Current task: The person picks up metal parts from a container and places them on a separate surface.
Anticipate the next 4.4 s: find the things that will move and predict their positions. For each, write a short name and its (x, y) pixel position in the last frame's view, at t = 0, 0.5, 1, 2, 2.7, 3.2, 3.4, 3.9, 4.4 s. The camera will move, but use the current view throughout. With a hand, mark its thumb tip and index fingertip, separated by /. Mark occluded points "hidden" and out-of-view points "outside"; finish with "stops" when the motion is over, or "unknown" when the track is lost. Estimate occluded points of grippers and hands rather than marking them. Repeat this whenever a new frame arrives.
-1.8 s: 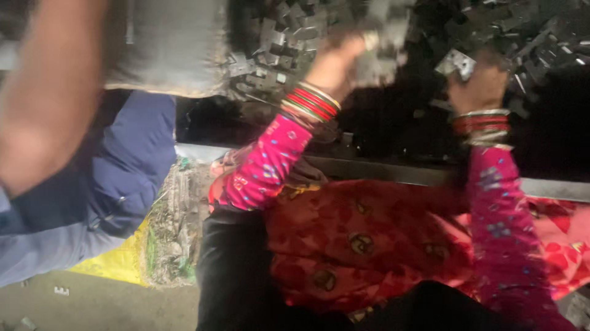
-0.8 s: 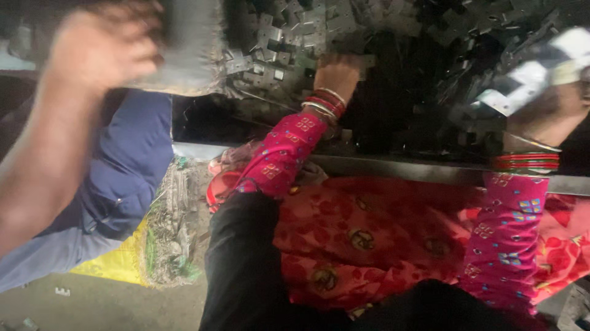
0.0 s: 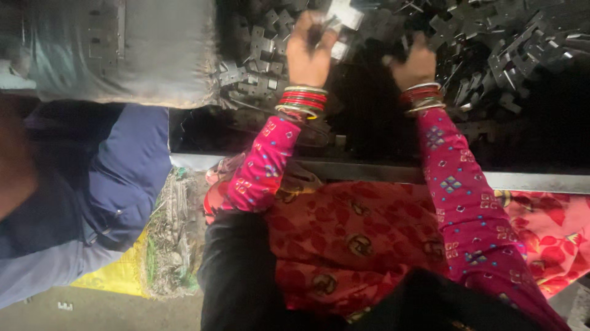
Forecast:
notched steel hinge plate: (341, 26) (371, 28) (267, 33) (144, 43) (144, 43) (144, 43) (144, 43) hidden hidden
notched steel hinge plate: (334, 32) (363, 37) (268, 39) (144, 46) (144, 46) (144, 46) (144, 46) hidden hidden
notched steel hinge plate: hidden hidden (454, 81) (493, 99) (316, 27) (407, 115) (375, 67) (246, 63) (115, 58)
notched steel hinge plate: hidden hidden hidden hidden hidden hidden hidden (437, 90) (524, 91)
left hand: (336, 30)/(330, 20) (357, 39)/(358, 26) (274, 45)/(266, 45) (347, 94)/(346, 92) (299, 30)/(299, 10) (411, 119)/(410, 88) (365, 78)/(370, 56) (137, 27)/(138, 36) (280, 49)/(275, 50)
right hand: (389, 56)/(412, 34) (478, 45)/(465, 47) (434, 82)/(448, 78) (532, 78)/(500, 74) (383, 63)/(393, 43) (426, 93)/(415, 92) (413, 108)/(421, 89) (459, 94)/(453, 88) (560, 78)/(549, 66)

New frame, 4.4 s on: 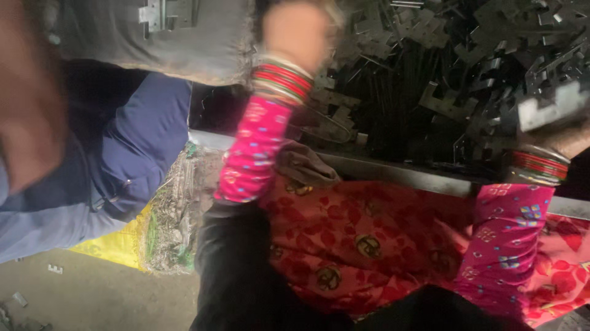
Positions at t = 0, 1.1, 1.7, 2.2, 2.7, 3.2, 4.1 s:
notched steel hinge plate: (551, 107) (490, 92) (403, 82) (303, 53) (175, 16) hidden hidden
notched steel hinge plate: hidden hidden hidden hidden (433, 88) (556, 89) (415, 61)
left hand: (314, 35)/(309, 35) (373, 97)/(372, 92) (398, 84)/(395, 80) (296, 8)/(294, 12) (307, 5)/(301, 7) (179, 21)/(180, 13) (399, 59)/(401, 53)
right hand: (587, 99)/(578, 87) (518, 101)/(488, 91) (410, 106)/(422, 96) (429, 102)/(441, 90) (420, 102)/(439, 101) (561, 111)/(567, 93) (451, 95)/(464, 91)

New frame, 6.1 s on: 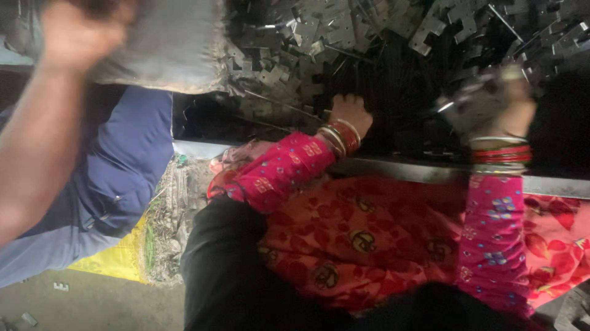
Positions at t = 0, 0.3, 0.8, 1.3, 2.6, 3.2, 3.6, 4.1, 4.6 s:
notched steel hinge plate: (479, 97) (362, 66) (350, 39) (360, 45) (136, 24) hidden hidden hidden hidden
notched steel hinge plate: hidden hidden hidden hidden (426, 117) (450, 71) (355, 30) (403, 96) hidden
left hand: (355, 124)/(357, 118) (367, 88)/(366, 60) (354, 44)/(350, 22) (358, 44)/(359, 25) (230, 7)/(227, 9) (324, 64)/(318, 64) (361, 30)/(352, 18) (404, 104)/(397, 74) (143, 9)/(144, 14)
right hand: (485, 73)/(477, 83) (384, 122)/(393, 112) (400, 93)/(423, 86) (407, 104)/(414, 91) (433, 123)/(437, 109) (429, 71)/(432, 67) (389, 86)/(404, 82) (435, 79)/(413, 85) (390, 138)/(400, 115)

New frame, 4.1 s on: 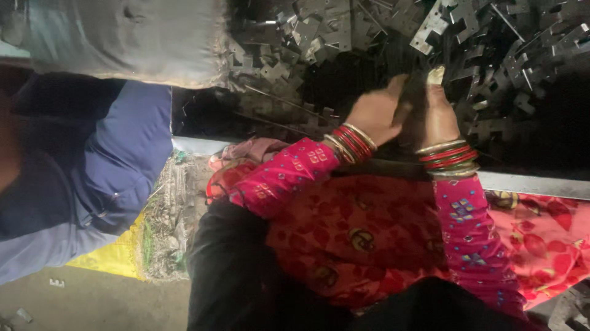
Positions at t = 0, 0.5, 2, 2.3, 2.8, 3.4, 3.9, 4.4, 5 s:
notched steel hinge plate: (412, 101) hidden (149, 18) (149, 18) hidden hidden hidden hidden hidden
notched steel hinge plate: hidden hidden (357, 64) (378, 70) (393, 51) (252, 33) (150, 20) stops
notched steel hinge plate: hidden hidden hidden hidden hidden (498, 104) (530, 94) (351, 16) (364, 44)
left hand: (408, 108)/(401, 77) (144, 2)/(145, 8) (360, 51)/(363, 19) (373, 51)/(363, 32) (370, 73)/(378, 35) outside/(161, 2) (309, 71)/(304, 72) (339, 20)/outside (362, 38)/(370, 37)
right hand: (439, 83)/(416, 89) (392, 142)/(401, 118) (439, 86)/(459, 74) (466, 84)/(451, 81) (413, 142)/(429, 132) (537, 123)/(531, 113) (541, 100)/(519, 89) (359, 66)/(380, 53) (459, 78)/(448, 77)

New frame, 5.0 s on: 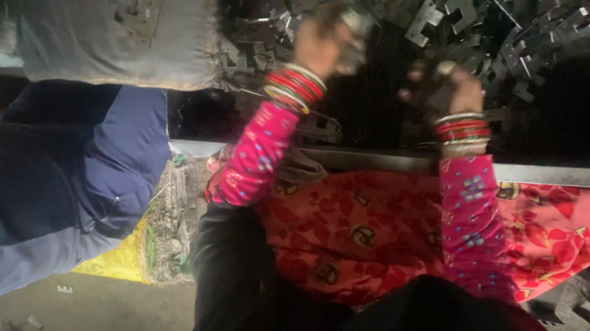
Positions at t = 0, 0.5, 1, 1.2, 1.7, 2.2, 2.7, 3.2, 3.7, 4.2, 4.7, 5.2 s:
notched steel hinge plate: (351, 39) (372, 28) hidden hidden hidden hidden hidden hidden hidden hidden hidden hidden
notched steel hinge plate: hidden hidden (487, 67) (470, 64) (505, 82) (319, 17) (315, 16) (310, 22) (312, 19) (381, 61) (290, 13) (124, 41)
left hand: (349, 33)/(357, 32) (358, 58)/(358, 19) (150, 7)/(151, 16) (178, 12)/(174, 20) (288, 68)/(280, 68) (310, 19)/(289, 1) (293, 3)/(284, 1) outside outside (369, 74)/(366, 47) (296, 37)/(291, 19) (198, 18)/(175, 15)
right hand: (447, 68)/(437, 68) (454, 76)/(482, 67) (510, 66)/(524, 56) (506, 66)/(517, 60) (537, 76)/(520, 67) (344, 74)/(348, 70) (327, 84)/(342, 75) (403, 44)/(426, 44) (490, 22)/(524, 18) (398, 53)/(397, 44) (425, 45)/(440, 22) (518, 67)/(554, 58)

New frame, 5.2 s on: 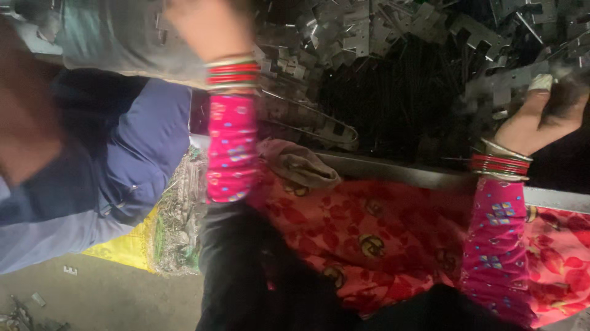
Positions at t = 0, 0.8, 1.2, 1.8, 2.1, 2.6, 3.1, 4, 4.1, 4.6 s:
notched steel hinge plate: (512, 85) (520, 72) (388, 34) (422, 87) (308, 18) (155, 18) hidden hidden hidden hidden
notched steel hinge plate: hidden hidden hidden hidden hidden (409, 86) (471, 93) (439, 65) (435, 61) (416, 45)
left hand: (233, 10)/(212, 5) (336, 43)/(338, 25) (381, 30)/outside (415, 98)/(415, 67) (308, 31)/(305, 20) (280, 9)/(269, 22) (362, 62)/(363, 53) (360, 58)/(362, 55) (357, 66)/(364, 56) (413, 59)/(406, 33)
right hand: (548, 86)/(586, 79) (544, 64)/(536, 60) (424, 58)/(450, 52) (452, 73)/(435, 79) (408, 118)/(434, 99) (393, 99)/(425, 94) (484, 92)/(497, 78) (448, 62)/(467, 41) (448, 72)/(464, 53) (497, 58)/(483, 59)

